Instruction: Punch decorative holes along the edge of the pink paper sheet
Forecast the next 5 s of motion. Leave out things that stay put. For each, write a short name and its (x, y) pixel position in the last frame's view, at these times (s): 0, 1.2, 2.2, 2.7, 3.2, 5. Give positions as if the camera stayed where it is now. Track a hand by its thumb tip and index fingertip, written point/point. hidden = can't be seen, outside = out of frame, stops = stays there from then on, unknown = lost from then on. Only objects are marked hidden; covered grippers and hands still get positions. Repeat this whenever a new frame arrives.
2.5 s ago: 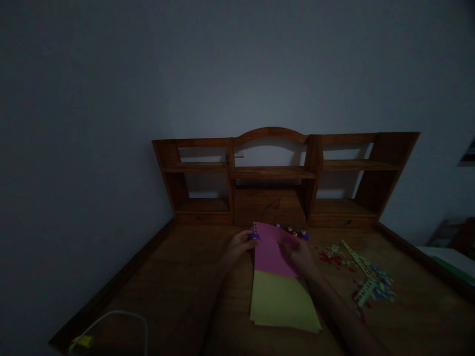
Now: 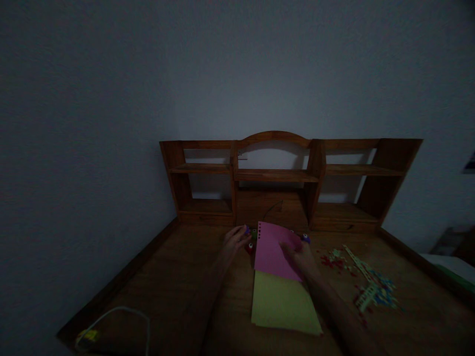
pink paper sheet: (278, 251) (292, 237) (304, 238) (311, 238) hidden (345, 227)
left hand: (245, 229)/(247, 229) (239, 224)/(242, 224) (249, 239)/(247, 233) (247, 241)/(247, 235) (247, 233)/(247, 231) (299, 246)/(295, 229)
right hand: (284, 242)/(283, 238) (300, 235)/(297, 233) unknown

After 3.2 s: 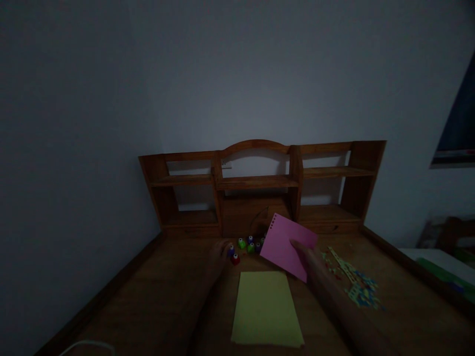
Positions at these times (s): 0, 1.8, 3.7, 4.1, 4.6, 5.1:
pink paper sheet: hidden (323, 229) (327, 231) (326, 231) (322, 230) (301, 244)
left hand: (230, 244)/(231, 242) (281, 253)/(278, 236) (238, 235)/(237, 232) (244, 251)/(244, 240) (244, 243)/(240, 238) (240, 240)/(242, 236)

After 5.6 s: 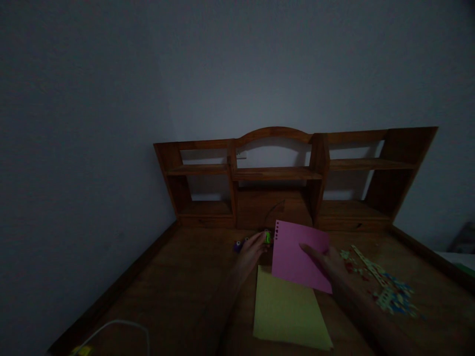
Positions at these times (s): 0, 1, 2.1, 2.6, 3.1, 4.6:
green craft punch: (266, 237) (268, 241) (274, 251) (271, 248) stops
left hand: (264, 237)/(269, 233) (269, 241)/(269, 235) (273, 247)/(272, 243) (276, 254)/(271, 244) stops

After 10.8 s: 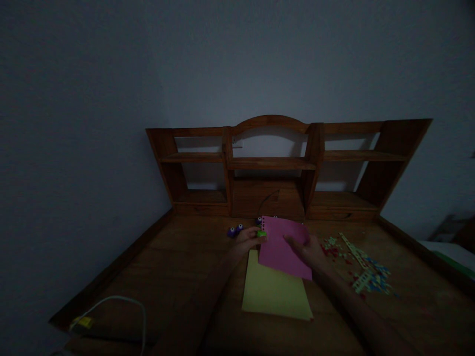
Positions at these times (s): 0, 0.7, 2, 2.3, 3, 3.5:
green craft punch: (261, 234) (260, 234) (254, 228) (254, 228) (251, 229) (247, 229)
left hand: (267, 240)/(265, 233) (267, 239)/(265, 234) (258, 225)/(260, 227) (251, 221)/(257, 226) (246, 219)/(252, 234) (242, 217)/(248, 236)

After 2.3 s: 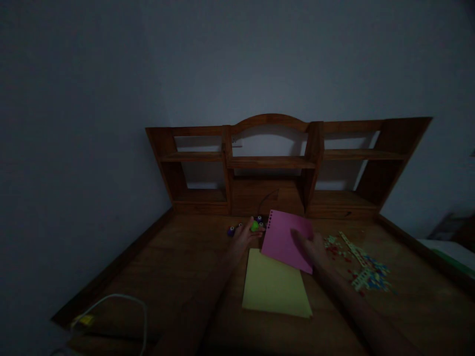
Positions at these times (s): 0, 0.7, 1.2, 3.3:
left hand: (252, 220)/(258, 225) (247, 218)/(253, 233) (242, 215)/(249, 234) (250, 219)/(252, 225)

